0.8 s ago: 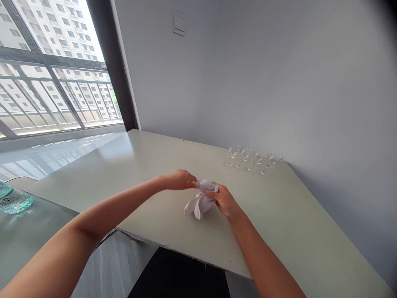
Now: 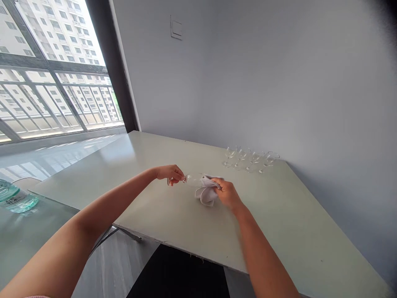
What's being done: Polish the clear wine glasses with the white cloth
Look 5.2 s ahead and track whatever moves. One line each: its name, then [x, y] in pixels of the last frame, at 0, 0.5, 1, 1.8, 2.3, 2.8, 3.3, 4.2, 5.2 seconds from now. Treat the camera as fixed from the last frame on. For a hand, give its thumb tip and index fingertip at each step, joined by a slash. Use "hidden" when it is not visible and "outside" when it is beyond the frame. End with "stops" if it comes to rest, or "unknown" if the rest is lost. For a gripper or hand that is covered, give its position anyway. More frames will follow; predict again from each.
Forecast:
white cloth: [207, 190] [204, 177] [219, 187] [209, 193] [212, 201] [201, 201] [209, 191] [194, 216] [194, 216]
clear wine glass: [197, 180] [199, 181] [212, 183] [216, 169] [200, 174] [195, 171] [196, 169] [219, 168] [281, 166]
left hand: [184, 180]/[183, 184] [189, 183]/[191, 183] [202, 187]/[206, 174] [211, 184]/[209, 170] [204, 177]/[205, 170] [202, 175]/[197, 165] [201, 174]/[194, 162] [210, 186]/[204, 167] [207, 188]/[211, 186]
right hand: [214, 186]/[208, 180] [200, 188]/[193, 181] [222, 174]/[219, 179] [210, 178]/[206, 180] [206, 188]/[200, 189] [201, 190]/[202, 189] [207, 180]/[203, 179] [213, 177]/[213, 182] [273, 173]/[274, 175]

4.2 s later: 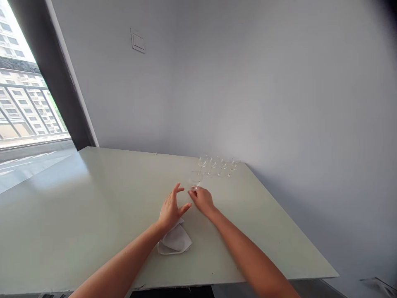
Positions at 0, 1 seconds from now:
clear wine glass: [195, 181] [244, 169]
left hand: [189, 203]/[180, 184] [186, 205]/[189, 202]
right hand: [191, 192]/[191, 197] [239, 176]/[240, 178]

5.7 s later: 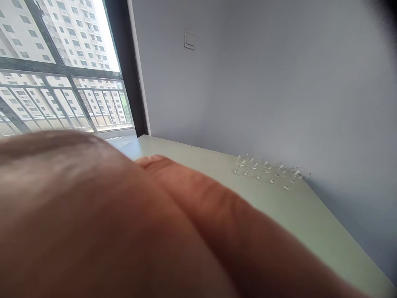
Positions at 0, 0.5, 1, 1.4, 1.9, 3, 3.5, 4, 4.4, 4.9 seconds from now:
white cloth: hidden [202, 160] [148, 172] [195, 199] [280, 226] [245, 213] stops
clear wine glass: [239, 165] [239, 165] [239, 165] [239, 165] [239, 165] [175, 152] [163, 148] stops
clear wine glass: [250, 167] [250, 167] [250, 167] [250, 167] [250, 167] [230, 165] [186, 161] [160, 155] [158, 151] [157, 153]
clear wine glass: [262, 170] [262, 170] [262, 170] [262, 170] [262, 170] [262, 170] [262, 170] [262, 170] [262, 170] [244, 168]

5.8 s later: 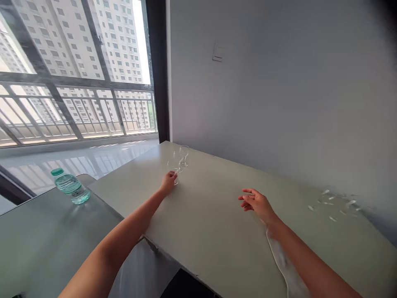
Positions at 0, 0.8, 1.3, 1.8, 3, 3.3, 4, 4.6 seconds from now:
white cloth: [285, 267] [285, 267] [285, 267] [285, 267] [285, 267] [285, 267] [285, 267] [247, 245]
clear wine glass: [345, 209] [345, 209] [345, 209] [355, 210] [192, 190] [174, 187] [159, 187] [159, 187]
clear wine glass: [323, 200] [308, 195] [242, 190] [243, 191] [162, 175] stops
left hand: [177, 175]/[177, 175] [182, 188]/[181, 184] [242, 200]/[241, 196] [244, 201]/[243, 203] [164, 184]/[166, 180] [157, 185]/[160, 179] [149, 184]/[149, 179] [152, 198]/[152, 194]
right hand: [242, 197]/[242, 192] [293, 197]/[296, 198] [240, 204]/[239, 198] [341, 216]/[346, 213] [186, 199]/[187, 195] [170, 197]/[170, 194] [202, 207]/[199, 201] [239, 256]/[235, 227]

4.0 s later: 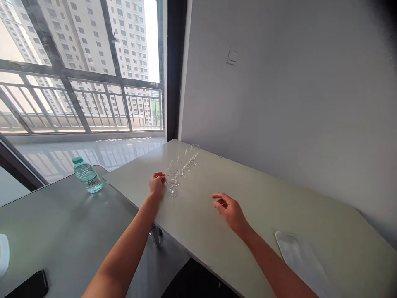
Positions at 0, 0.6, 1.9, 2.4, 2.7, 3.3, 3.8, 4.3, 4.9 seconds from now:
white cloth: [303, 262] [259, 239] outside [256, 246] [232, 207] [255, 205] [279, 204] [262, 216] [276, 217]
clear wine glass: [173, 182] [173, 182] [173, 182] [173, 182] [173, 182] [205, 176] [243, 187] [240, 191] [249, 190]
left hand: [162, 178]/[162, 173] [165, 191]/[165, 187] unknown
right hand: [215, 202]/[211, 197] [248, 250]/[244, 224] outside [247, 260]/[239, 235] [227, 209]/[222, 203] unknown

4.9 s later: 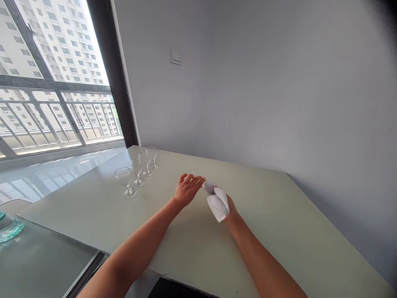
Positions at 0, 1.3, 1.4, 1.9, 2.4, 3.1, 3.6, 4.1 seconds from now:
white cloth: [216, 202] [219, 205] [218, 209] [215, 204] [236, 181] [218, 195] [196, 203] [209, 213]
clear wine glass: [200, 182] [209, 187] [210, 192] [208, 187] [204, 181] [211, 186] [210, 175] [197, 182]
left hand: [198, 185]/[205, 180] [202, 192]/[200, 192] [202, 196]/[199, 198] [199, 191]/[198, 188] [197, 190]/[195, 192] [204, 196]/[204, 197] [203, 187]/[203, 184] [202, 184]/[200, 177]
right hand: [215, 186]/[213, 192] [213, 192]/[213, 195] [213, 201]/[216, 202] [212, 190]/[210, 191] [233, 185]/[228, 176] [221, 172]/[223, 186] [207, 183]/[198, 185] [200, 193]/[200, 199]

